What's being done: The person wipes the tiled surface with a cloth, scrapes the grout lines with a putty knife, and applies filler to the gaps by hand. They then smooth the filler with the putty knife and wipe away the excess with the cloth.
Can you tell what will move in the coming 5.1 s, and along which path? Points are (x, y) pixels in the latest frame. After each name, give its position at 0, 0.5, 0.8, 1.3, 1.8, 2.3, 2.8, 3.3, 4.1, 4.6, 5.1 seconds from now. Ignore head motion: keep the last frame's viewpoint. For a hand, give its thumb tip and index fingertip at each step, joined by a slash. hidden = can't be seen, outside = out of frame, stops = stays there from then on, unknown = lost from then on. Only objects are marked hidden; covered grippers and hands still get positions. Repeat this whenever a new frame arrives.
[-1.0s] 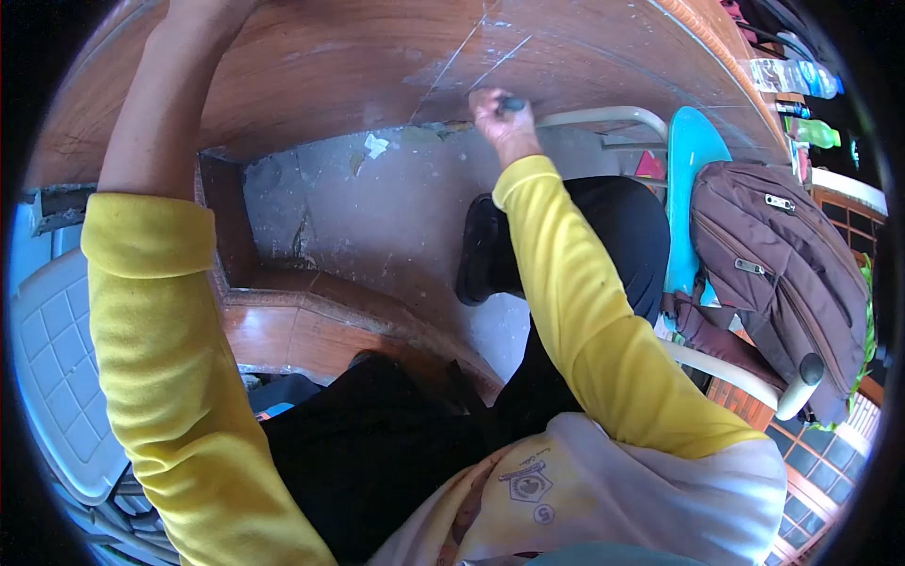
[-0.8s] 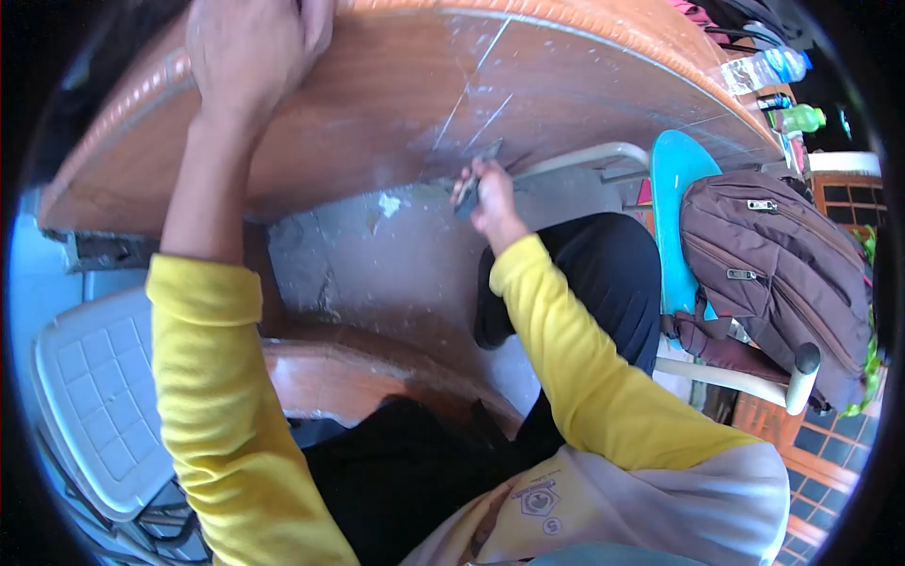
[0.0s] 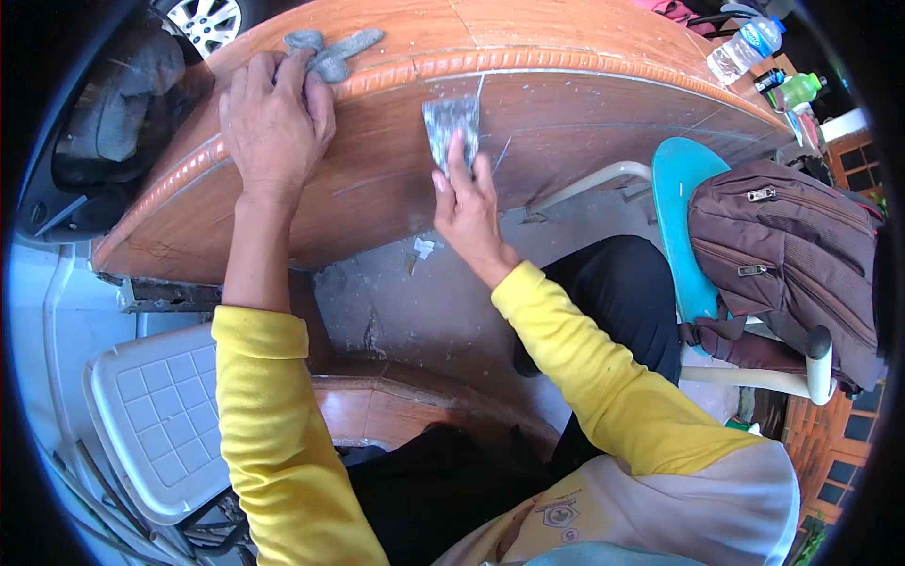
black-handled putty knife: (455, 149) (584, 170) (576, 177) (614, 179) (615, 176) (604, 174) (582, 176) (575, 176) (569, 181) (585, 182) (530, 176)
gray and blue cloth: (330, 54) (500, 108) (454, 70) (512, 88) (506, 140) (495, 161) (400, 159) (443, 181) (366, 190) (286, 209) (345, 176)
left hand: (311, 74)/(309, 50) (487, 142)/(508, 118) (450, 114)/(467, 88) (508, 122)/(518, 101) (509, 169)/(513, 157) (497, 176)/(495, 170) (428, 177)/(419, 184) (479, 167)/(470, 170) (350, 192)/(350, 202) (287, 209)/(281, 211) (357, 168)/(351, 166)
right hand: (437, 180)/(456, 132) (572, 162)/(609, 139) (564, 168)/(602, 147) (612, 163)/(648, 152) (613, 162)/(649, 148) (601, 157)/(637, 142) (582, 154)/(616, 138) (573, 154)/(607, 133) (565, 161)/(599, 136) (569, 169)/(610, 136) (508, 168)/(554, 121)

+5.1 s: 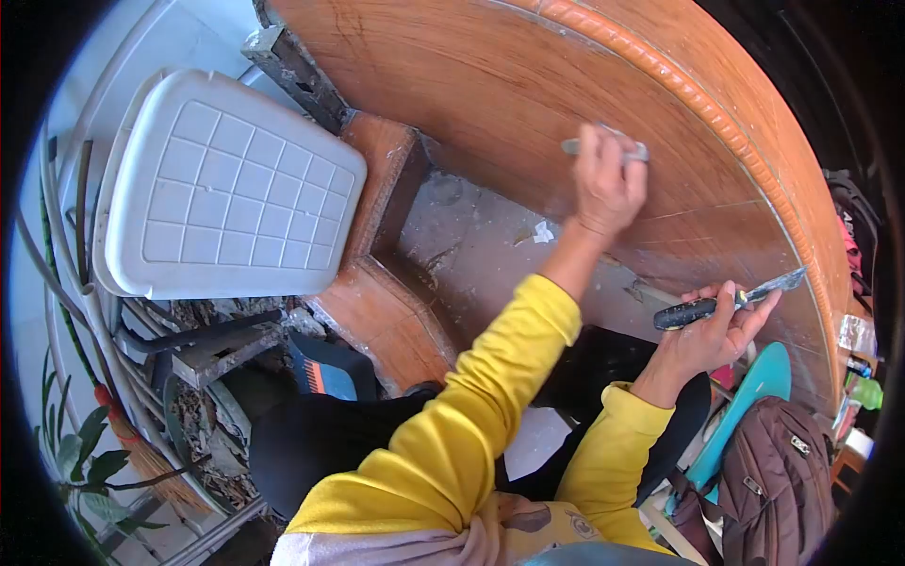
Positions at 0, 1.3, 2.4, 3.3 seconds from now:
gray and blue cloth: (605, 146) (451, 172) (431, 148) (456, 169)
left hand: (623, 153)/(623, 146) (446, 159)/(445, 159) (433, 145)/(426, 145) (461, 157)/(464, 156)
right hand: (729, 285)/(771, 283) (718, 299)/(761, 262) (719, 288)/(761, 262) (726, 310)/(771, 283)

